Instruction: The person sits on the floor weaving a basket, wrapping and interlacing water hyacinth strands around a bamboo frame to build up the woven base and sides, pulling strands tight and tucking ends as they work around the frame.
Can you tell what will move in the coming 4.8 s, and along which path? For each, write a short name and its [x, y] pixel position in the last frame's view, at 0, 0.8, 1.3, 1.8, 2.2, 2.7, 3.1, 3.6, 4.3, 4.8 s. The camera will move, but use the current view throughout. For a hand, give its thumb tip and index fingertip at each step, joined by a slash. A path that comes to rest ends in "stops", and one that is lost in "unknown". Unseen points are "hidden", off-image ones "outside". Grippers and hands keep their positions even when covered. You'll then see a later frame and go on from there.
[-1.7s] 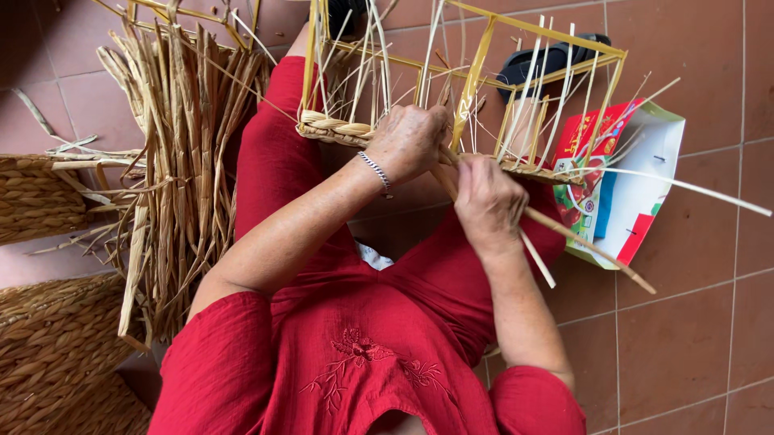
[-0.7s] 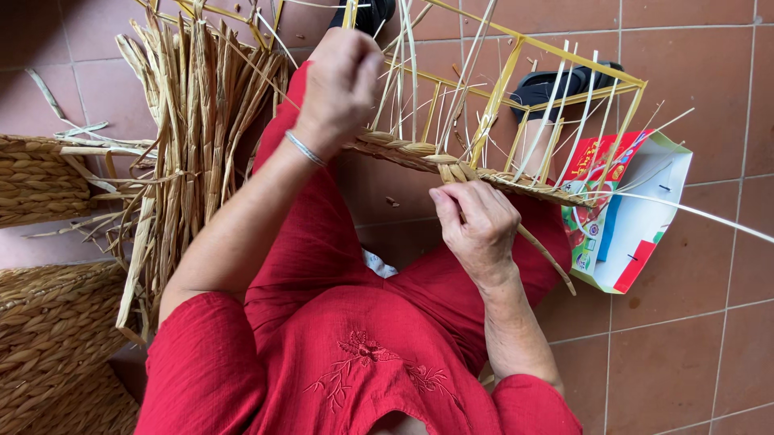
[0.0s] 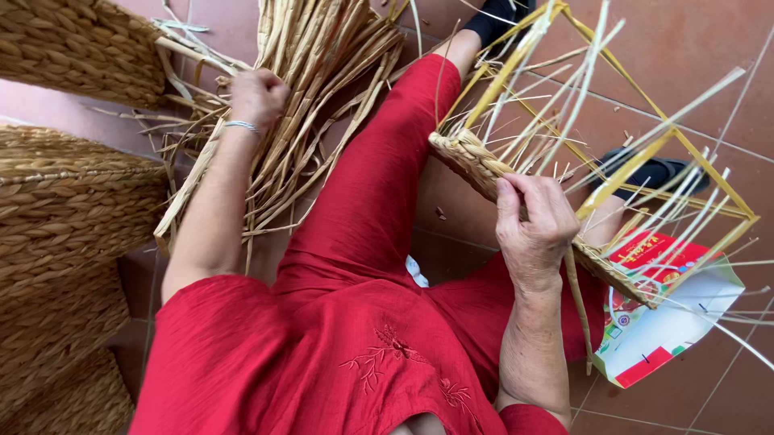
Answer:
partly woven basket with yellow frame: [580, 169] [570, 187] [570, 187] [558, 205] [564, 208] [557, 201] [558, 200] [557, 201] [562, 189] [552, 172]
dried water hyacinth strand: hidden [340, 82] [417, 311] [507, 331] [578, 347] [585, 369] [620, 373] [602, 350] [630, 364] [635, 354]
left hand: [285, 86]/[290, 87] [312, 185]/[323, 184] [391, 292]/[400, 277] [525, 237]/[549, 224] [498, 254]/[516, 251] [500, 253]/[514, 251] [527, 218]/[563, 190] [511, 236]/[538, 233] [529, 216]/[557, 189] [548, 216]/[527, 206]
right hand: [503, 180]/[510, 178] [380, 180]/[386, 148] [539, 309]/[526, 281] unknown

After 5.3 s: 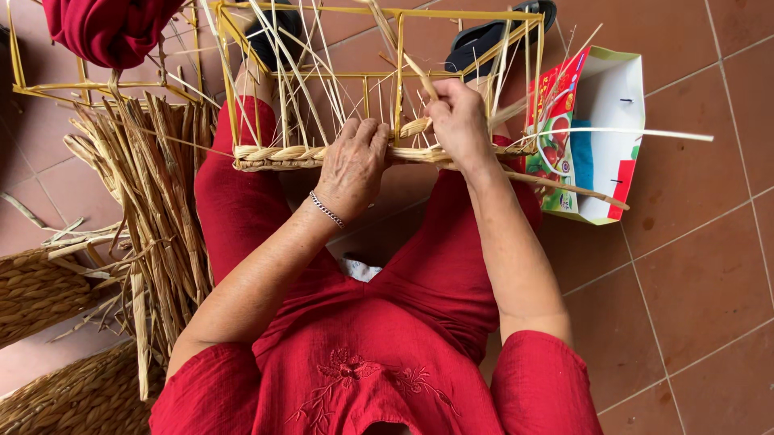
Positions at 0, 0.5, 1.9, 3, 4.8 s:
dried water hyacinth strand: [544, 182] [501, 222] hidden hidden hidden
left hand: [377, 156]/[385, 133] [376, 167]/[387, 152] [389, 84]/[392, 94] [463, 18]/[451, 16] unknown
right hand: [430, 103]/[424, 92] [417, 203]/[426, 201] [631, 243]/[616, 235] [602, 203]/[608, 214] [454, 191]/[470, 178]

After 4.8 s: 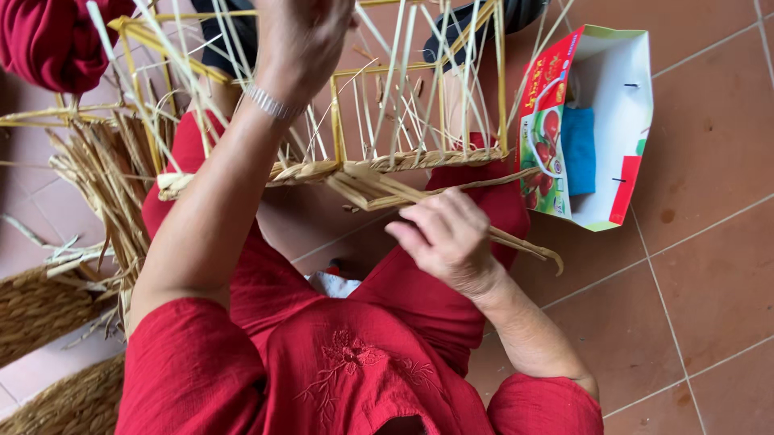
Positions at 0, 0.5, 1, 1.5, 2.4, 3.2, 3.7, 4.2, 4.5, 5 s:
partly woven basket with yellow frame: hidden [320, 107] [321, 104] [320, 103] [318, 106] [324, 113] [325, 122] [320, 117] [318, 121] [318, 113]
right hand: [400, 216]/[413, 203] [393, 217]/[396, 200] [413, 151]/[428, 151] [428, 158]/[436, 145] [382, 170]/[398, 169] [507, 197]/[522, 216] [587, 241]/[586, 242] [461, 231]/[472, 216] [468, 178]/[463, 179] [415, 157]/[409, 147]

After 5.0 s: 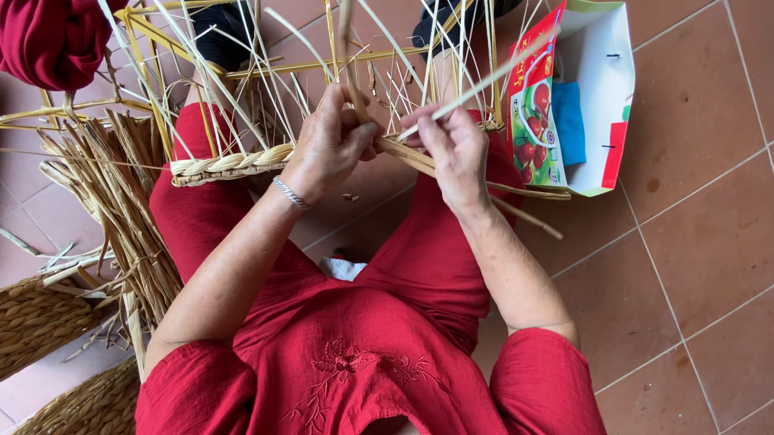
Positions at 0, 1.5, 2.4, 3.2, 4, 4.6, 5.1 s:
partly woven basket with yellow frame: [324, 82] [321, 80] [314, 100] [312, 97] [333, 88] [327, 94] [323, 90]
left hand: [371, 126]/[362, 107] [387, 136]/[395, 97] [387, 151]/[386, 133] [374, 137]/[360, 112] [415, 152]/[424, 134] [407, 149]/[404, 139] [406, 128]/[400, 70]
right hand: [418, 120]/[413, 112] [462, 173]/[474, 168] [421, 174]/[417, 161] [407, 139]/[406, 129] [425, 150]/[432, 123] [434, 134]/[456, 133] [498, 153]/[516, 157]

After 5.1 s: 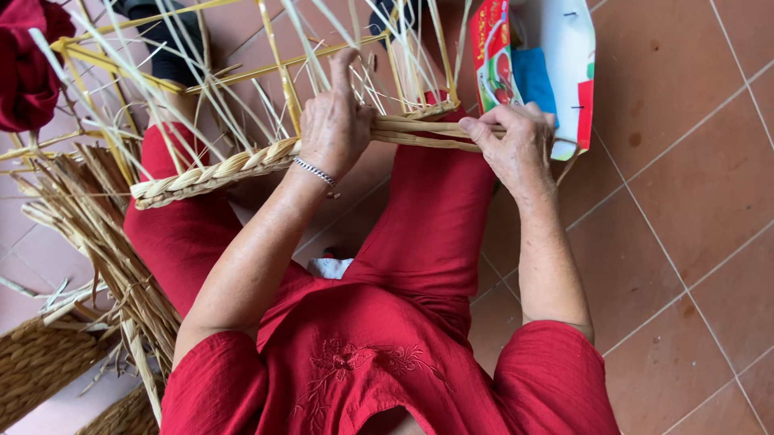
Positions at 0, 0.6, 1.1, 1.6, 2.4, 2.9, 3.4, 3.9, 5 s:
partly woven basket with yellow frame: [278, 85] [277, 85] [281, 82] [283, 81] [277, 83] [278, 81] [270, 63] [270, 63] [234, 35]
red and white cardboard box: [535, 73] [535, 73] [535, 73] [535, 73] [535, 73] [535, 73] [534, 65] [569, 28] [572, 53]
left hand: [369, 110]/[350, 52] [377, 110]/[383, 95] [391, 127]/[399, 95] [390, 119]/[382, 103] [397, 117]/[398, 108] [402, 94]/[398, 92] [263, 159]/[263, 143] [26, 281]/[18, 275] [51, 276]/[57, 263]
right hand: [461, 119]/[480, 121] [430, 155]/[439, 145] [445, 103]/[444, 104] [398, 84]/[399, 57] [414, 100]/[429, 90] [450, 121]/[468, 129] [518, 128]/[534, 113] [569, 86]/[583, 89] [329, 132]/[316, 117]

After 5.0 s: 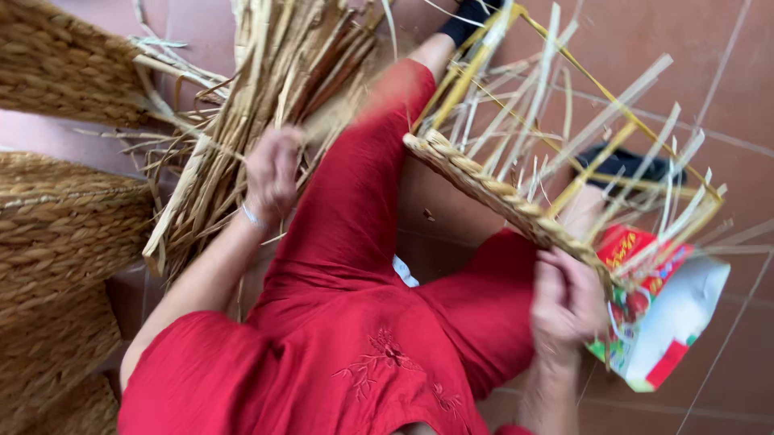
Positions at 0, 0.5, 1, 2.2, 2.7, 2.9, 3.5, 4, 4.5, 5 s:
partly woven basket with yellow frame: [562, 163] [553, 205] [552, 202] [559, 199] [531, 179] [533, 180] [548, 195] [547, 189] [552, 190] [560, 199]
dried water hyacinth strand: [248, 157] [403, 282] outside [677, 379] [644, 380] [636, 363] [651, 357] [665, 366] [657, 361] [660, 362]
left hand: [289, 137]/[300, 132] [449, 317]/[466, 305] [574, 289]/[606, 274] [568, 289]/[580, 287] [564, 257]/[607, 225] [568, 260]/[598, 242] [568, 285]/[594, 287] [588, 272]/[587, 263] [588, 273]/[593, 257] [593, 286]/[597, 284]
right hand: [549, 267]/[558, 257] [571, 329]/[570, 312] outside [586, 289]/[599, 299] [602, 317]/[620, 333] [571, 319]/[596, 331] [591, 353]/[604, 345] [656, 337]/[666, 343] [609, 271]/[610, 264] [606, 305]/[612, 293]

